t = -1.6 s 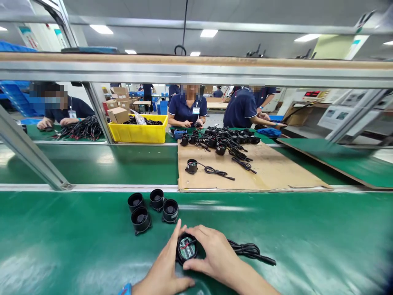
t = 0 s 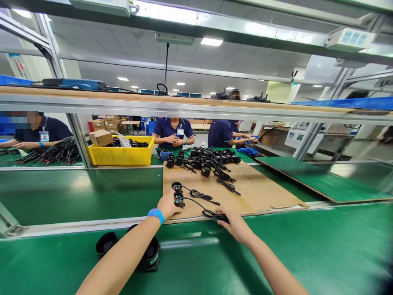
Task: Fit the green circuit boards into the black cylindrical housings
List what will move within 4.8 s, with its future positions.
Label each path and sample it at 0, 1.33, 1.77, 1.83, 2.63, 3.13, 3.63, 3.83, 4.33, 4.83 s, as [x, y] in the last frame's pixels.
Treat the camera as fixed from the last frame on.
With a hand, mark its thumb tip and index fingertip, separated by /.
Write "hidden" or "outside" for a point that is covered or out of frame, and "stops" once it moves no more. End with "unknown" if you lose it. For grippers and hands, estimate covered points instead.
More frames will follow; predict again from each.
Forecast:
black housing with circuit board and cable: [179, 200] [174, 172] stops
black housing with circuit board and cable: [177, 188] [172, 163] hidden hidden hidden hidden hidden hidden hidden hidden
empty black cylindrical housing: hidden hidden hidden hidden hidden hidden [146, 265] [145, 265] [147, 268] [155, 268]
empty black cylindrical housing: [149, 255] [149, 255] [149, 255] [149, 255] [149, 255] [149, 255] [170, 257] [177, 256] [183, 251] [179, 254]
left hand: [182, 205]/[177, 195] [175, 175]/[172, 171] unknown
right hand: [220, 220]/[214, 211] [193, 179]/[194, 173] [217, 226]/[220, 210] [219, 235]/[223, 216] [223, 248]/[220, 230] [223, 249]/[219, 232] [162, 272]/[172, 243] [172, 264]/[173, 241] [178, 267]/[180, 231] [175, 273]/[176, 240]

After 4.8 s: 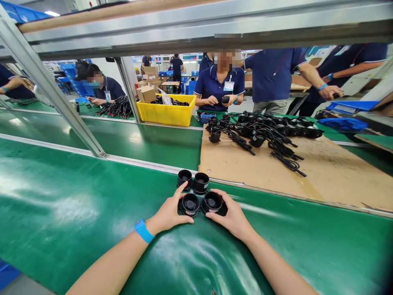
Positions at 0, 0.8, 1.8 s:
empty black cylindrical housing: [201, 183] [207, 184] [210, 184]
left hand: [195, 224]/[187, 183] [188, 192]/[184, 167] [190, 193]/[183, 166]
right hand: [207, 214]/[210, 192] [208, 187]/[213, 187] [216, 181]/[212, 174]

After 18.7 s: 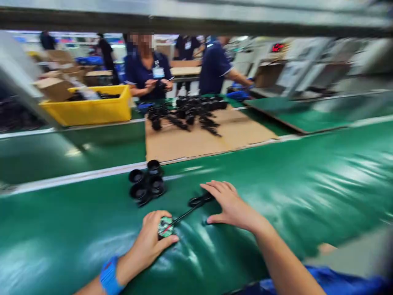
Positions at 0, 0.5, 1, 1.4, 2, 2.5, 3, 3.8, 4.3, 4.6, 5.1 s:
green circuit board assembly with cable: [165, 227] [158, 235] [158, 235] [160, 236] [159, 234] [156, 234] [156, 238] [158, 238] [158, 234] [161, 236] [162, 236]
left hand: [176, 237]/[169, 221] [163, 256]/[163, 224] [165, 249]/[164, 225] [165, 255]/[164, 224] [162, 245]/[148, 217] [145, 254]/[149, 225] [136, 248]/[152, 247] [138, 256]/[149, 245] [141, 252]/[158, 233] [143, 249]/[158, 249] [153, 242]/[158, 244]
right hand: [205, 220]/[197, 187] [166, 238]/[165, 225] [168, 233]/[160, 226] [168, 237]/[162, 223] [159, 251]/[162, 225] [160, 243]/[160, 227] [162, 245]/[164, 234] [161, 246]/[163, 229] [163, 242]/[161, 236] [164, 246]/[162, 238] [162, 246]/[163, 232]

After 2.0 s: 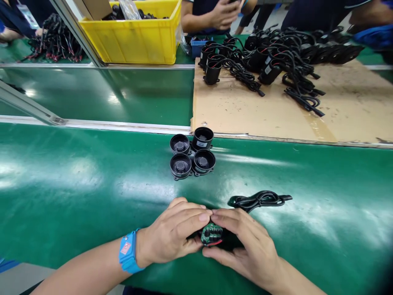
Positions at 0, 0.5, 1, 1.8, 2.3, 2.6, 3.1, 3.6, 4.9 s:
green circuit board assembly with cable: [211, 233] [210, 236] [212, 243] [214, 244] [210, 232] [209, 231] [212, 232] [211, 234] [217, 243]
left hand: [208, 239]/[207, 216] [197, 258]/[207, 227] [189, 254]/[205, 252] [187, 257]/[204, 251] [186, 243]/[215, 237] [186, 235]/[205, 246] [201, 236]/[205, 240] [200, 238]/[197, 246] [206, 244]/[198, 255]
right hand: [208, 250]/[213, 220] [212, 246]/[214, 224] [217, 251]/[223, 241] [216, 253]/[222, 234] [213, 241]/[213, 235] [212, 244]/[211, 234] [212, 245]/[214, 229] [213, 251]/[217, 230] [218, 264]/[230, 235]

